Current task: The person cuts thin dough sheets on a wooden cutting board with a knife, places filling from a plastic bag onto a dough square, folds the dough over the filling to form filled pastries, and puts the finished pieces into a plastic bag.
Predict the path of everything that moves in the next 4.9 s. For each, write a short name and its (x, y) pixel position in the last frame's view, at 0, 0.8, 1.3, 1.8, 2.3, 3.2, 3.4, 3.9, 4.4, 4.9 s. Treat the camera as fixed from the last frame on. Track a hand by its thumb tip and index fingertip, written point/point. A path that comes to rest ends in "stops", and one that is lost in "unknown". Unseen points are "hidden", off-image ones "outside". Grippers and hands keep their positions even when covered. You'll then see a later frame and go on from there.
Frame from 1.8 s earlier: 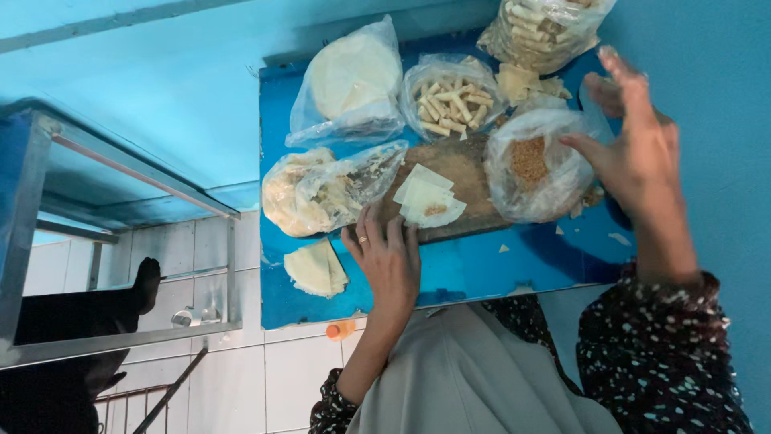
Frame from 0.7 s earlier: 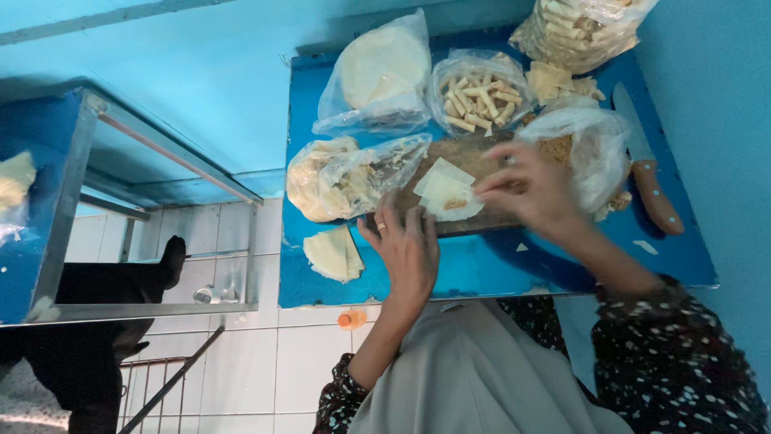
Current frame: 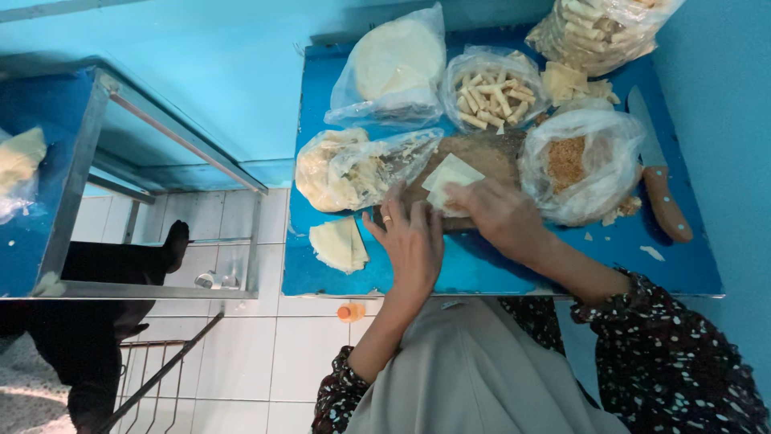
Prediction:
left hand: (435, 213)/(427, 210) (435, 213)/(424, 211) (437, 211)/(431, 205) (429, 215)/(420, 206) (428, 211)/(425, 205) (425, 210)/(418, 204) (426, 209)/(419, 203) (440, 205)/(435, 200) (439, 201)/(443, 196) (439, 219)/(438, 211)
right hand: (462, 211)/(449, 186) (484, 204)/(487, 177) (477, 202)/(480, 170) (475, 203)/(472, 167) (472, 204)/(471, 167) (471, 204)/(467, 168) (471, 204)/(467, 167) (470, 203)/(468, 167) (470, 193)/(472, 163) (463, 206)/(461, 196)

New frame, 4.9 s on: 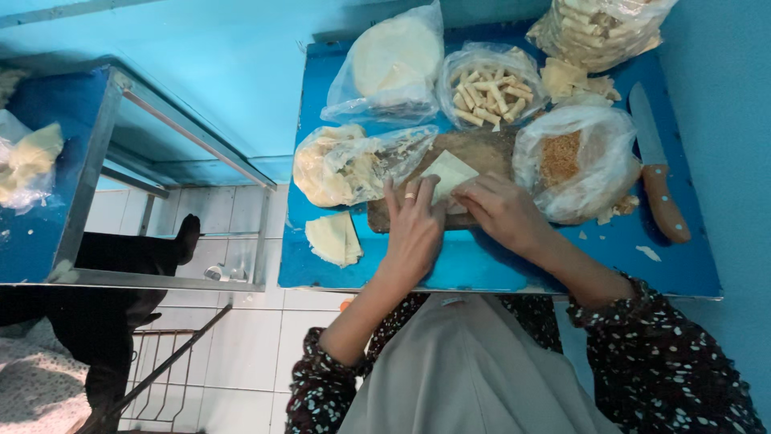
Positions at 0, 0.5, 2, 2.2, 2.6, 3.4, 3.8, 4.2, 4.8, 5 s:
thin dough wrapper: (447, 187) (446, 179) (443, 179) (445, 177) (446, 176) (445, 168) (445, 149) (449, 153) (449, 154) (488, 106)
left hand: (437, 216)/(437, 208) (444, 195)/(436, 192) (443, 203)/(440, 193) (442, 193)/(442, 187) (445, 194)/(441, 189) (448, 193)/(425, 146) (449, 196)/(426, 147) (442, 196)/(447, 180) (440, 182)/(434, 150) (443, 197)/(438, 167)
right hand: (461, 203)/(459, 193) (460, 192)/(455, 177) (454, 190)/(452, 180) (454, 194)/(454, 182) (454, 190)/(457, 179) (453, 169)/(447, 162) (451, 136)/(458, 113) (457, 160)/(457, 129) (456, 163)/(456, 127) (486, 111)/(501, 62)

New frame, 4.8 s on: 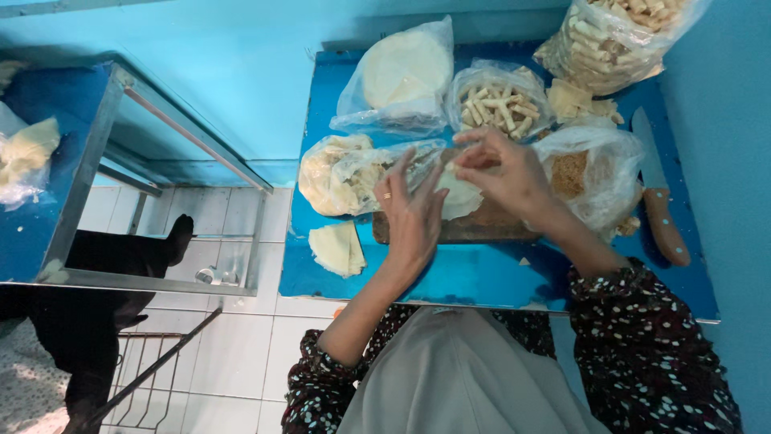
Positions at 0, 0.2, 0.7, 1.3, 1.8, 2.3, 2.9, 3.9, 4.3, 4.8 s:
thin dough wrapper: (454, 166) (494, 122) hidden hidden hidden hidden hidden hidden hidden hidden
thin dough wrapper: (460, 197) (460, 197) (460, 197) (460, 197) (460, 197) (460, 197) (451, 206) (437, 207) (435, 212) (442, 216)
left hand: (444, 194)/(440, 163) (446, 209)/(443, 179) (463, 243)/(452, 232) (432, 234)/(424, 226) (442, 238)/(429, 229) (442, 237)/(434, 234) (447, 232)/(444, 218) (452, 242)/(451, 229) (446, 231)/(443, 222) (440, 235)/(438, 231)
right hand: (461, 176)/(461, 140) (491, 126)/(509, 79) (565, 126)/(563, 88) (575, 187)/(585, 162) (456, 240)/(454, 220) (484, 226)/(475, 200) (483, 226)/(487, 187) (478, 231)/(479, 197) (465, 233)/(464, 205) (463, 250)/(458, 217)

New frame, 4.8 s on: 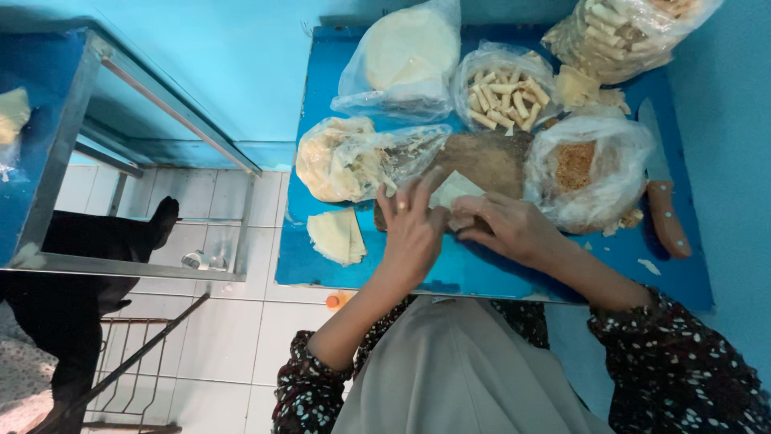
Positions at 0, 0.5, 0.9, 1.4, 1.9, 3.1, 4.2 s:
thin dough wrapper: (455, 204) (451, 201) (449, 195) (446, 194) (448, 191) (450, 183) hidden
left hand: (440, 222)/(437, 219) (453, 243)/(443, 221) (443, 212)/(439, 207) (445, 222)/(443, 210) (439, 209)/(442, 205) (449, 209)/(431, 169) (441, 212)/(449, 202)
right hand: (463, 239)/(460, 204) (462, 212)/(456, 187) (457, 217)/(455, 196) (456, 208)/(456, 191) (453, 201)/(459, 188) (455, 173)/(455, 148) (595, 127)/(610, 110)

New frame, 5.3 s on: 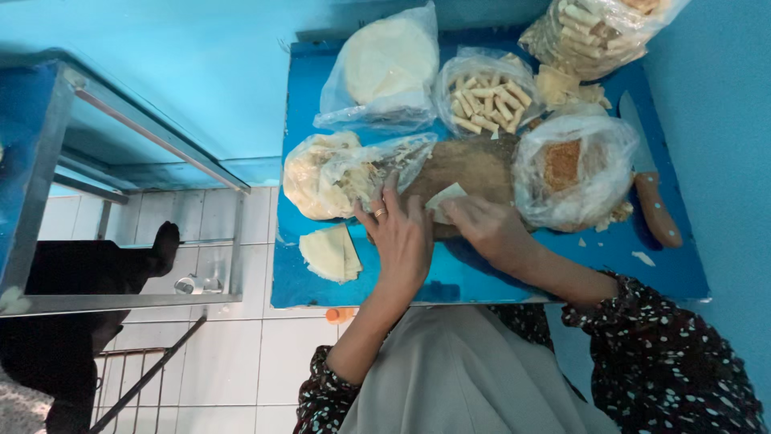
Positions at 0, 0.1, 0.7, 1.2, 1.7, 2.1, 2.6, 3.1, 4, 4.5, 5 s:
thin dough wrapper: (446, 203) (446, 203) (446, 203) (450, 205) (444, 204) (447, 202) (449, 200) (449, 200) (448, 196) (446, 196) (455, 184)
left hand: (428, 212)/(416, 203) (428, 210)/(417, 205) (432, 208)/(426, 203) (438, 212)/(442, 194) (442, 223)/(440, 209) (435, 214)/(435, 200) (437, 200)/(435, 195) (436, 213)/(438, 207) (443, 205)/(442, 197) (416, 196)/(428, 159) (371, 251)/(359, 228)
right hand: (458, 225)/(447, 204) (457, 231)/(444, 204) (480, 214)/(477, 186) (472, 212)/(473, 184) (462, 217)/(458, 203) (454, 229)/(460, 204) (461, 209)/(454, 200) (457, 213)/(458, 200) (457, 208)/(459, 200) (454, 188)/(454, 184) (462, 181)/(459, 148)

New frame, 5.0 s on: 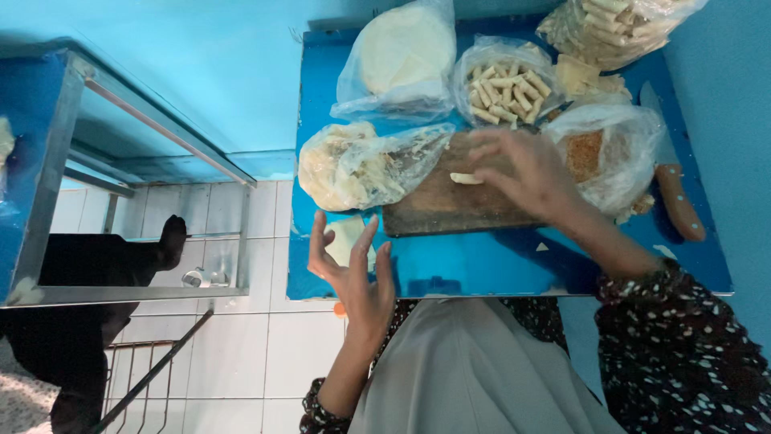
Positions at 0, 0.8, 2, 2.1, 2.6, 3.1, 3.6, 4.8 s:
small rolled pastry: hidden hidden (460, 216) (457, 223) (388, 224) (402, 233) (417, 235) (492, 147)
left hand: (386, 243)/(375, 219) (436, 241)/(433, 219) (444, 225)/(444, 209) (442, 228)/(443, 217) (383, 233)/(384, 215) (399, 242)/(391, 224) (417, 247)/(407, 227) (489, 151)/(502, 133)
right hand: (478, 173)/(475, 139) (536, 87)/(537, 64) (465, 226)/(454, 174) (457, 231)/(442, 186) (420, 202)/(397, 187) (457, 226)/(423, 221) (467, 252)/(435, 239) (608, 245)/(624, 232)

